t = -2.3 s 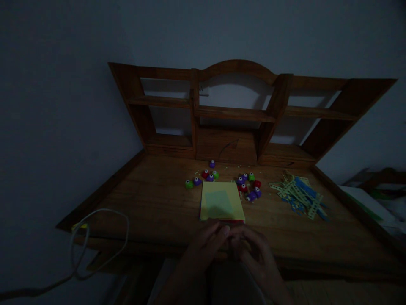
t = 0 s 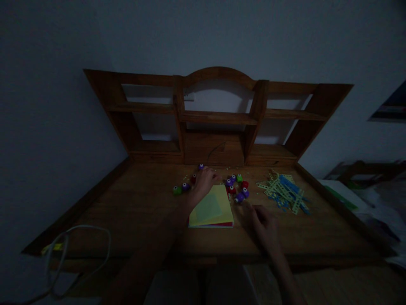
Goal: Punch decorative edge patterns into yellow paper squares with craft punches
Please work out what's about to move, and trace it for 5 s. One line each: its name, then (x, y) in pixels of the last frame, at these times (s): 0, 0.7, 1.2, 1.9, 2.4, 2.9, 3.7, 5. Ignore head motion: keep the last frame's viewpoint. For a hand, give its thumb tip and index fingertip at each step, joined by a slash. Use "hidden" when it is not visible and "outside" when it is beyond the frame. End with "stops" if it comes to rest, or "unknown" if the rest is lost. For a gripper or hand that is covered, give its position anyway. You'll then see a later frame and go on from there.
small pale green paper square: (209, 208) (209, 208) (211, 207) (210, 203) (204, 194) (232, 226) (224, 239) (215, 239)
left hand: (220, 177)/(218, 178) (219, 188)/(215, 196) (212, 216)/(206, 198) (204, 215)/(206, 202) (202, 201)/(207, 188) (231, 240)/(228, 222) (229, 268)/(209, 215) (215, 253)/(209, 218)
right hand: (252, 209)/(248, 212) (251, 209)/(248, 212) (251, 211)/(248, 219) (251, 211)/(249, 220) (251, 210)/(248, 218) (251, 210)/(250, 221) (233, 232)/(238, 243) unknown

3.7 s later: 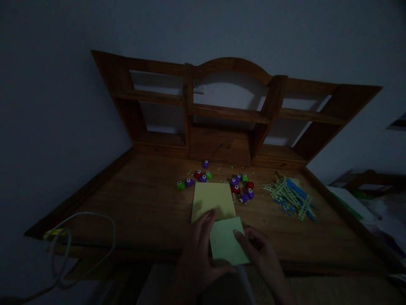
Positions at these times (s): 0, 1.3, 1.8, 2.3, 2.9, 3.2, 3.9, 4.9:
small pale green paper square: (228, 241) (218, 239) (219, 242) (221, 244) (219, 237) (226, 228) (233, 220) (241, 216)
left hand: (231, 271)/(214, 214) (217, 253)/(213, 217) (221, 262)/(214, 216) (222, 262)/(214, 213) (228, 255)/(218, 209) (207, 223)/(204, 207) (180, 189)/(180, 181) unknown

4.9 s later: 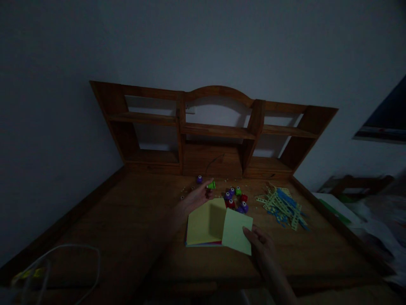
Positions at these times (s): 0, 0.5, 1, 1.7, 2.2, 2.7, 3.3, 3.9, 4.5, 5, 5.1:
small pale green paper square: (237, 231) (240, 195) (224, 189) (221, 193) (219, 194) (217, 196) (218, 200) stops
right hand: (246, 229)/(243, 229) (247, 194)/(246, 195) (230, 188)/(229, 190) (228, 190)/(227, 192) (227, 191)/(225, 192) (224, 193)/(222, 195) (220, 196)/(219, 197) stops

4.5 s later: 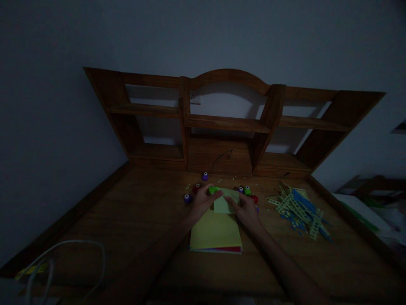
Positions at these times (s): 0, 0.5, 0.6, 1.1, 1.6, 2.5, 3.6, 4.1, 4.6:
left hand: (223, 193)/(215, 193) (220, 189)/(217, 193) (217, 186)/(218, 190) (223, 191)/(219, 190) (225, 197)/(220, 189) (224, 192)/(221, 189) stops

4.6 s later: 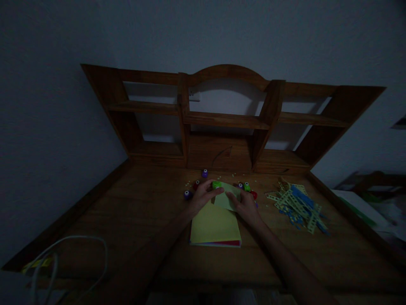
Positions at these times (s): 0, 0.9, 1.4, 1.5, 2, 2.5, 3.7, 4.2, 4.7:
small pale green paper square: (227, 197) (227, 197) (227, 197) (227, 197) (227, 199) (226, 200) (237, 191) stops
left hand: (223, 190)/(220, 186) (223, 190)/(220, 186) (223, 190)/(220, 187) (223, 190)/(219, 187) (222, 189)/(219, 189) (221, 188)/(218, 189) (220, 183)/(221, 186) (216, 180)/(218, 185) (215, 182)/(214, 193)
right hand: (229, 192)/(229, 195) (229, 193)/(229, 194) (229, 193)/(229, 196) (229, 193)/(229, 196) (228, 194)/(228, 198) (226, 195)/(227, 200) (238, 187)/(236, 189) (241, 186)/(239, 188) (241, 185)/(239, 189)

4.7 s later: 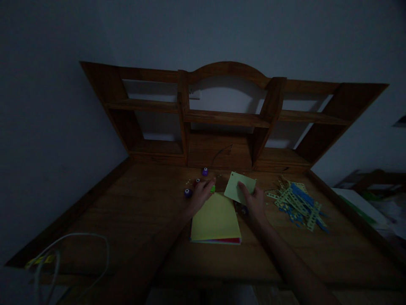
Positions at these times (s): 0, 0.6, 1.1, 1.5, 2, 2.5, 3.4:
green craft punch: (213, 189) (219, 192) (221, 198) stops
left hand: (216, 180)/(214, 191) (228, 195)/(226, 190) (225, 191)/(226, 192) (224, 189)/(224, 195) (222, 186)/(221, 197) (213, 183)/(215, 177) (215, 178)/(215, 174)

